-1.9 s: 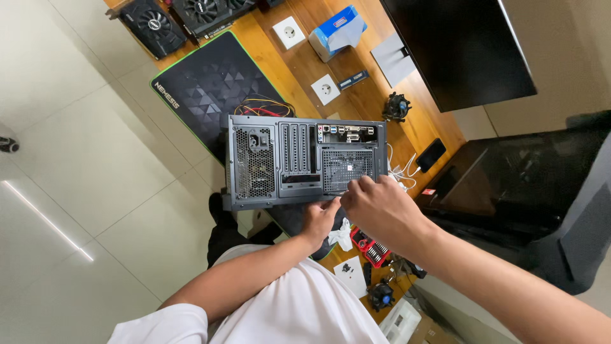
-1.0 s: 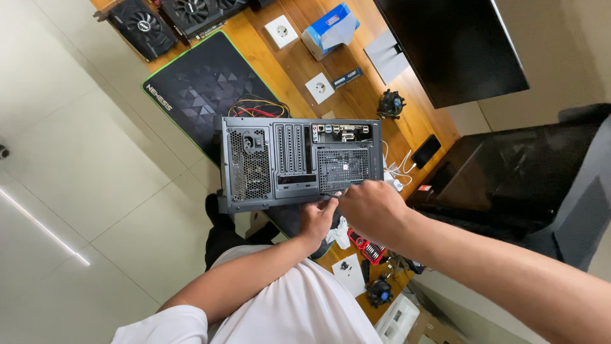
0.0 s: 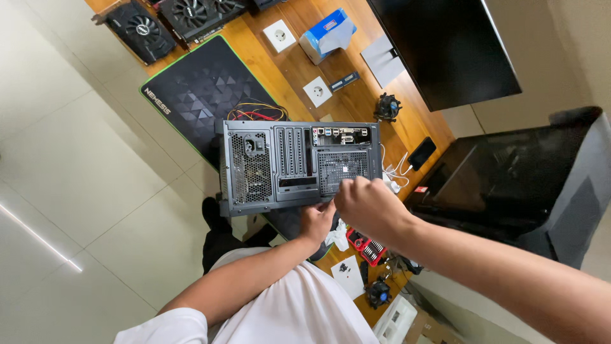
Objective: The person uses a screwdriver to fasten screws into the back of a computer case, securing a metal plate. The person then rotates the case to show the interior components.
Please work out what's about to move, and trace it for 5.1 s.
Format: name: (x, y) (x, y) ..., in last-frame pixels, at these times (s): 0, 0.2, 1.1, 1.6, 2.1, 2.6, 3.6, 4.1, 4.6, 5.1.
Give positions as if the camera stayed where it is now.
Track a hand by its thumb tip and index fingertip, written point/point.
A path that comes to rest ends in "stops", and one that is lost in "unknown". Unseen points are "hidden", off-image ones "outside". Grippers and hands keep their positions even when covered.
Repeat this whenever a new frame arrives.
right hand: (362, 202)/(354, 198) (363, 216)/(363, 214) (340, 215)/(346, 194) (351, 218)/(358, 211) (361, 214)/(362, 211) (351, 223)/(348, 212) (346, 219)/(346, 209) (356, 212)/(352, 208) (359, 218)/(363, 218) (366, 213)/(358, 204)

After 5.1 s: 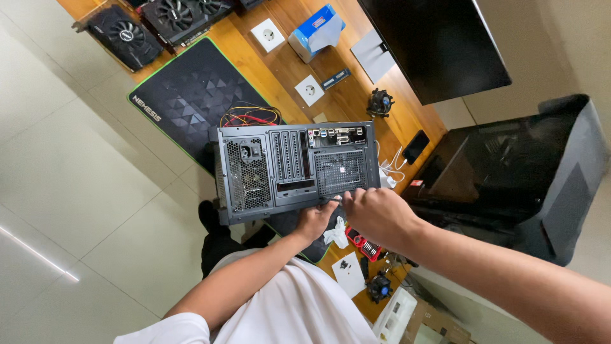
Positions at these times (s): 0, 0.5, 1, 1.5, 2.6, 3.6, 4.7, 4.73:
red-handled screwdriver: (339, 199) (340, 197) (345, 199) (348, 200) (344, 202) (376, 192) (380, 224) (381, 223)
left hand: (339, 199)/(337, 203) (339, 200)/(337, 203) (334, 208)/(331, 213) (337, 207)/(334, 215) (337, 206)/(331, 211) (333, 198)/(331, 201) (346, 189)/(350, 193) (346, 189)/(350, 192)
right hand: (363, 211)/(355, 202) (359, 216)/(352, 202) (350, 214)/(352, 196) (349, 200)/(356, 205) (350, 214)/(357, 213) (376, 209)/(380, 196) (367, 217)/(366, 212) (369, 213)/(367, 208)

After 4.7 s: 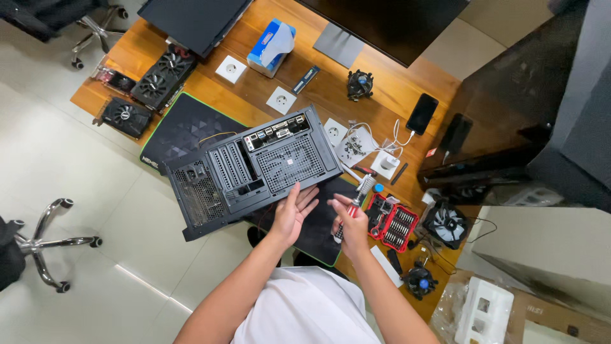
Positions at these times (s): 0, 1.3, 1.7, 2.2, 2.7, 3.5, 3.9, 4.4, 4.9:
red-handled screwdriver: (352, 208) (340, 188) (347, 201) (398, 276) (382, 269) (386, 247) (344, 198) (328, 179) (328, 178)
left hand: (298, 184)/(311, 186) (301, 183)/(312, 184) (304, 188)/(313, 186) (341, 241)/(342, 231) (329, 246)/(329, 237) (334, 224)/(344, 218) (260, 172)/(274, 167) (275, 152)/(283, 146) (282, 143)/(283, 137)
right hand: (333, 202)/(335, 197) (321, 179)/(324, 183) (328, 192)/(329, 188) (388, 270)/(391, 272) (378, 268)/(379, 269) (372, 244)/(377, 240) (327, 194)/(332, 187) (321, 180)/(323, 176) (323, 180)/(322, 177)

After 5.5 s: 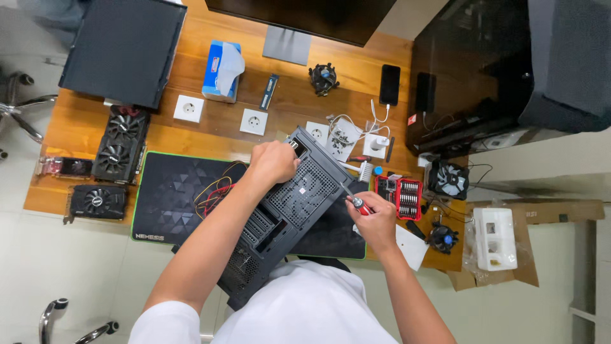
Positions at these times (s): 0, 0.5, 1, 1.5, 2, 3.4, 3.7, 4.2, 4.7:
red-handled screwdriver: (360, 204) (349, 193) (312, 160) (309, 161) (308, 164) (310, 161) (311, 157) (320, 154) (326, 160)
right hand: (347, 201)/(347, 201) (336, 191)/(335, 190) (308, 166)/(308, 163) (311, 169)/(309, 163) (305, 170)/(304, 166) (304, 164)/(306, 161) (305, 162)/(308, 159) (308, 159)/(310, 154) (314, 163)/(316, 157)

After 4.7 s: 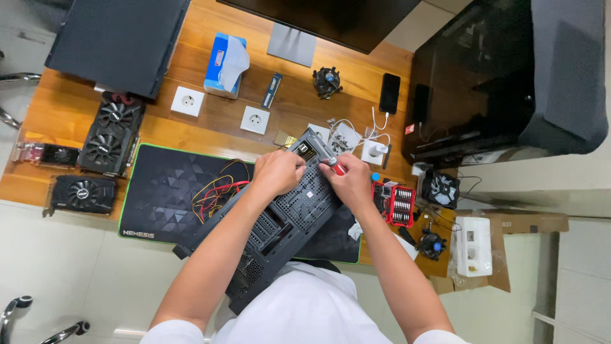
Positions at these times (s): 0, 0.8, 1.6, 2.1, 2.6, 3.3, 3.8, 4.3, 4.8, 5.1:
red-handled screwdriver: (335, 165) (322, 159) (318, 154) (317, 151) (316, 159) (325, 157) (343, 162) (336, 164) (322, 163) (310, 157)
right hand: (323, 167)/(326, 162) (317, 167)/(320, 162) (309, 163)/(314, 162) (309, 165)/(312, 162) (312, 169)/(314, 160) (313, 163)/(314, 153) (344, 173)/(335, 154) (347, 174)/(336, 161) (337, 159)/(335, 164) (327, 153)/(330, 167)

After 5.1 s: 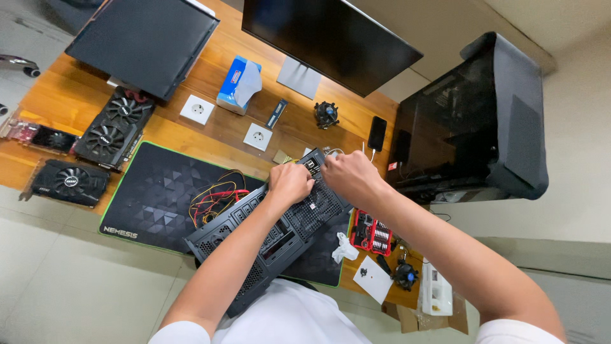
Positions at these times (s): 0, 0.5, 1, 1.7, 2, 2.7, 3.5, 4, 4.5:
right hand: (339, 168)/(340, 181) (340, 178)/(332, 172) (338, 178)/(339, 179) (336, 175)/(334, 176) (329, 172)/(338, 173) (335, 180)/(340, 170) (329, 182)/(338, 165) (332, 181)/(346, 188) (331, 184)/(340, 177)

